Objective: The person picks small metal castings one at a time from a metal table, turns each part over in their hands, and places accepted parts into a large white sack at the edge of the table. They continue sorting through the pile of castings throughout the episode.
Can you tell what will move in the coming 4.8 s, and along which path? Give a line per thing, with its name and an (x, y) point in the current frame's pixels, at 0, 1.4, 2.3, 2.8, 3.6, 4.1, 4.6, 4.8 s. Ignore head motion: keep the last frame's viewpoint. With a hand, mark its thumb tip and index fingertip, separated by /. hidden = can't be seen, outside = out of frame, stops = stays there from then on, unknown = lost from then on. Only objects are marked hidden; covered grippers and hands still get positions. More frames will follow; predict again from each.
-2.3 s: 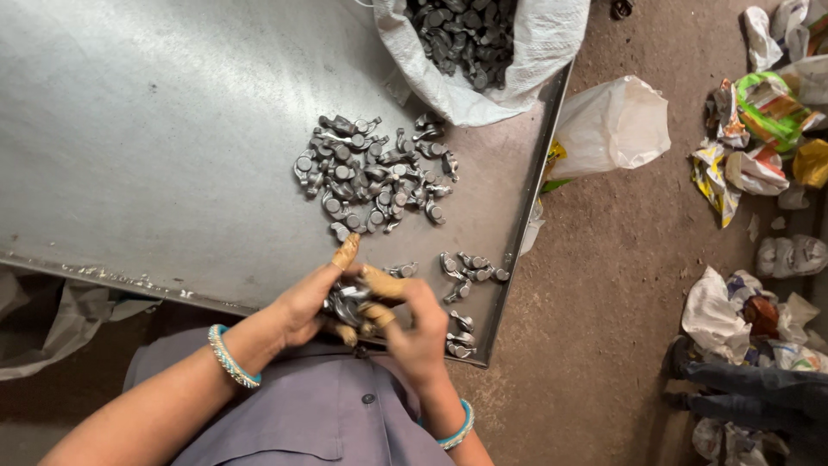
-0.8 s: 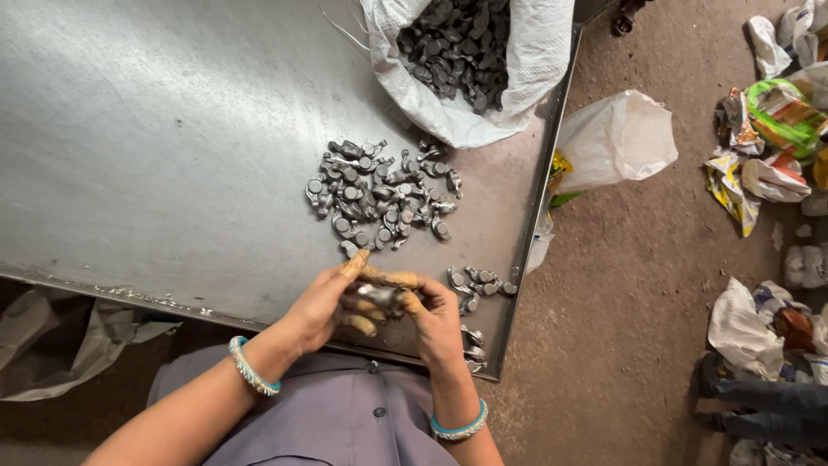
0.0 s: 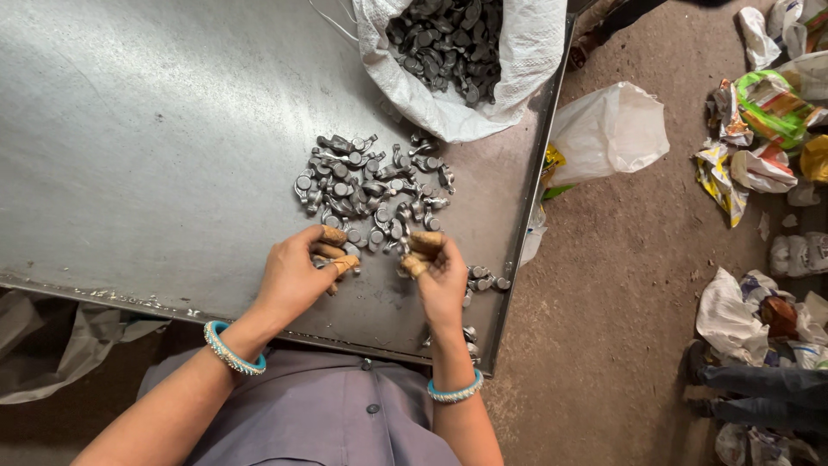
handful of metal castings: hidden hidden (310, 280) (323, 281) (341, 291) (313, 288) stops
left hand: (346, 261)/(343, 241) (361, 272)/(365, 245) (340, 247)/(350, 232) (351, 258)/(359, 237) (349, 247)/(370, 265) (336, 257)/(350, 246) (342, 259)/(356, 251) (343, 259)/(358, 252)
right hand: (409, 258)/(417, 235) (420, 292)/(407, 275) (398, 276)/(390, 251) (377, 289)/(393, 271) (393, 265)/(389, 249) (399, 279)/(400, 252) (400, 280)/(409, 256) (394, 273)/(399, 254)

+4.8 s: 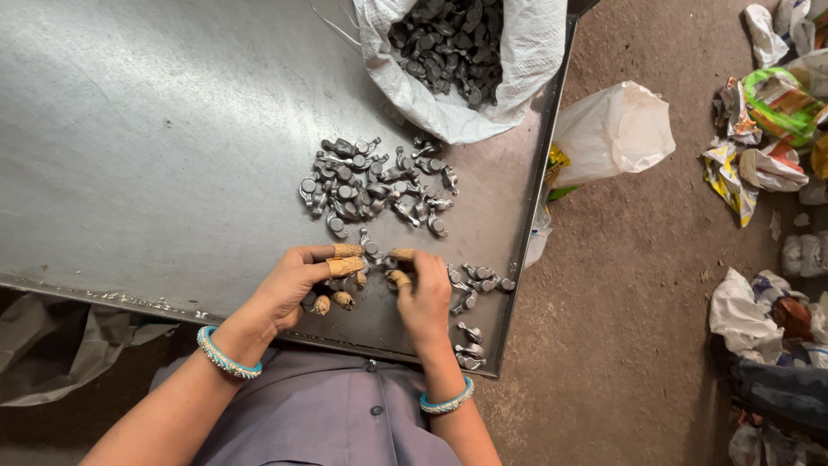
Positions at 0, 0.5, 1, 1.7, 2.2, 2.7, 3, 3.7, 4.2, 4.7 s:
handful of metal castings: (325, 291) (360, 293) (465, 17) hidden hidden hidden hidden hidden hidden hidden
handful of metal castings: hidden hidden hidden hidden hidden hidden hidden (356, 286) (345, 281) (354, 267)
left hand: (348, 261)/(363, 255) (375, 256)/(389, 260) outside (385, 274)/(388, 254) (371, 251)/(381, 260) (358, 270)/(349, 260) (353, 284)/(347, 254) (376, 243)/(385, 257) (363, 235)/(373, 259) (387, 264)/(386, 254)
right hand: (399, 275)/(404, 256) (394, 278)/(397, 262) (389, 217)/(397, 202) (415, 267)/(418, 249) (400, 277)/(397, 270) (392, 264)/(387, 244) (398, 271)/(408, 251) (418, 270)/(408, 259) (419, 222)/(432, 202) (392, 283)/(411, 262)

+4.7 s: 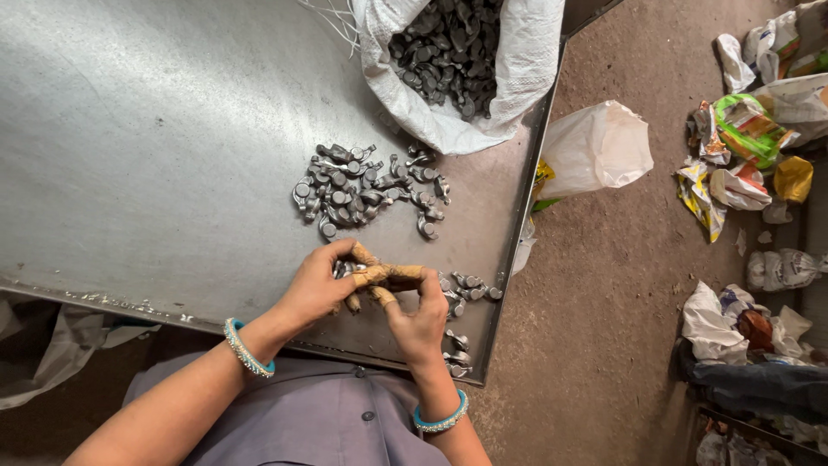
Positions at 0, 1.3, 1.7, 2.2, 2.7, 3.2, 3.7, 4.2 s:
small metal casting: (362, 271) (182, 297) stops
small metal casting: hidden (391, 277) (382, 277) (385, 274) (313, 278) (234, 281) stops
handful of metal castings: (343, 272) (345, 301) (341, 283) (340, 278) (342, 286) (344, 293) (347, 300) (321, 283)
left hand: (376, 270)/(375, 260) (378, 271)/(380, 278) (375, 285)/(371, 286) (377, 274)/(375, 274) (293, 295)/(280, 290) (237, 288)/(217, 277) (374, 265)/(380, 278) (345, 237)/(355, 262)
right hand: (380, 289)/(400, 268) (406, 277)/(402, 265) (401, 290)/(408, 270) (400, 288)/(414, 267) (406, 245)/(423, 228) (409, 234)/(435, 218) (437, 268)/(431, 254) (406, 266)/(423, 247)

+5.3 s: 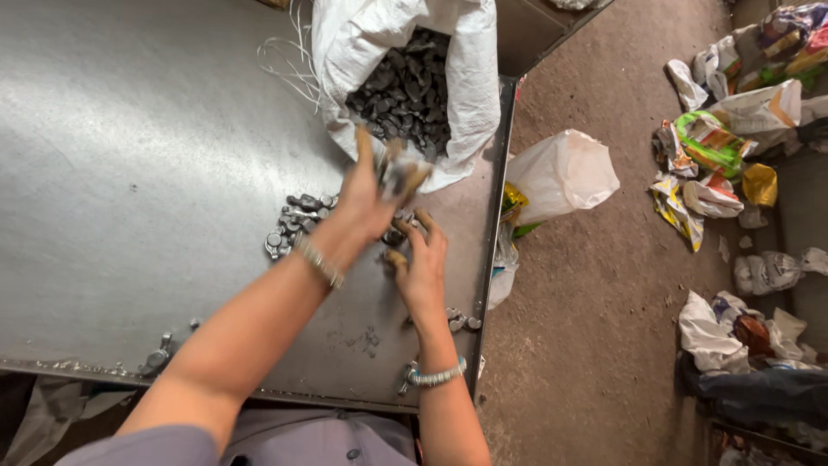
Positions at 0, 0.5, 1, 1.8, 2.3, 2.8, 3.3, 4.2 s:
handful of metal castings: hidden hidden hidden (309, 326) (321, 333) (334, 340) (300, 328) hidden
left hand: (359, 112)/(413, 133) (346, 265)/(343, 248) (342, 289)/(342, 273) (323, 277)/(343, 297) (348, 302)/(362, 274) (346, 290)/(371, 300) (313, 281)/(334, 302) (306, 265)/(305, 239)
right hand: (393, 254)/(402, 224) (384, 291)/(388, 273) (419, 323)/(409, 313) (396, 305)/(396, 274) (386, 323)/(409, 297) (391, 322)/(386, 306) (362, 294)/(370, 274) (349, 271)/(364, 237)

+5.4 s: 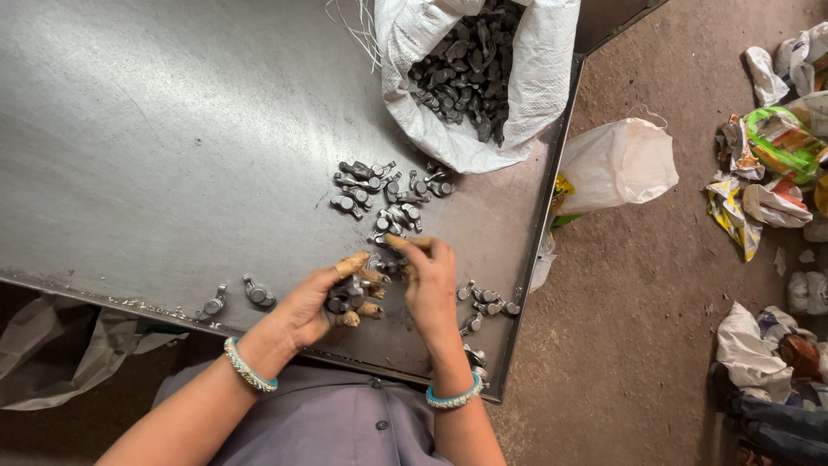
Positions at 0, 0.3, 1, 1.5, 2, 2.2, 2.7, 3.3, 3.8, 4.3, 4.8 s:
handful of metal castings: (345, 295) (325, 281) (359, 304) (392, 244) hidden hidden hidden hidden hidden hidden hidden
left hand: (357, 255)/(378, 262) (334, 243)/(354, 244) (373, 269)/(393, 283) (409, 194)/(425, 212) (476, 126)/(471, 95) (415, 253)/(420, 227) (382, 282)/(389, 272) (374, 244)/(383, 261) (366, 201)/(360, 148) (375, 246)/(374, 208) (373, 268)/(382, 280)
right hand: (415, 270)/(397, 240) (422, 286)/(414, 262) (429, 297)/(424, 279) (420, 272)/(429, 252) (390, 272)/(399, 255) (407, 282)/(422, 265) (414, 308)/(428, 290) (394, 275)/(399, 253) (394, 270)/(401, 252) (411, 297)/(428, 281) (414, 302)/(406, 286)

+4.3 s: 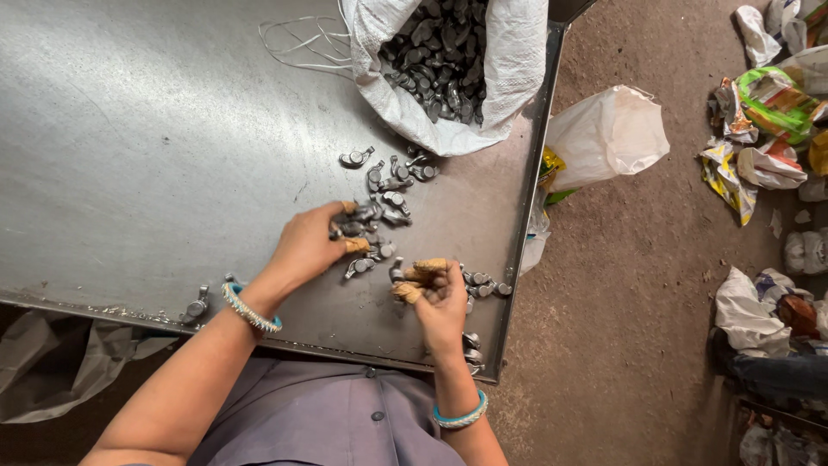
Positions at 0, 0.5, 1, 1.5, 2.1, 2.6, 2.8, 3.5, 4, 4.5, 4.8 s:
handful of metal castings: hidden (335, 277) (321, 274) (351, 277) (317, 276) (328, 273) (339, 277) (304, 255) (321, 259) (322, 271) (359, 301)
small metal casting: hidden hidden hidden hidden hidden hidden hidden (386, 265) (411, 275) (421, 283) hidden
left hand: (362, 237)/(360, 198) (362, 259)/(372, 270) (351, 284)/(356, 268) (383, 286)/(392, 272) (345, 246)/(358, 247) (359, 275)/(371, 256) (372, 279)/(387, 264) (337, 240)/(350, 220) (351, 249)/(364, 229) (356, 261)/(372, 248) (381, 280)/(395, 283)
right hand: (404, 285)/(420, 268) (406, 290)/(398, 274) (402, 279)/(403, 254) (440, 283)/(423, 268) (416, 282)/(403, 261) (416, 287)/(423, 269) (429, 289)/(427, 273) (374, 279)/(401, 255) (418, 283)/(416, 269) (428, 286)/(417, 270) (389, 302)/(400, 285)

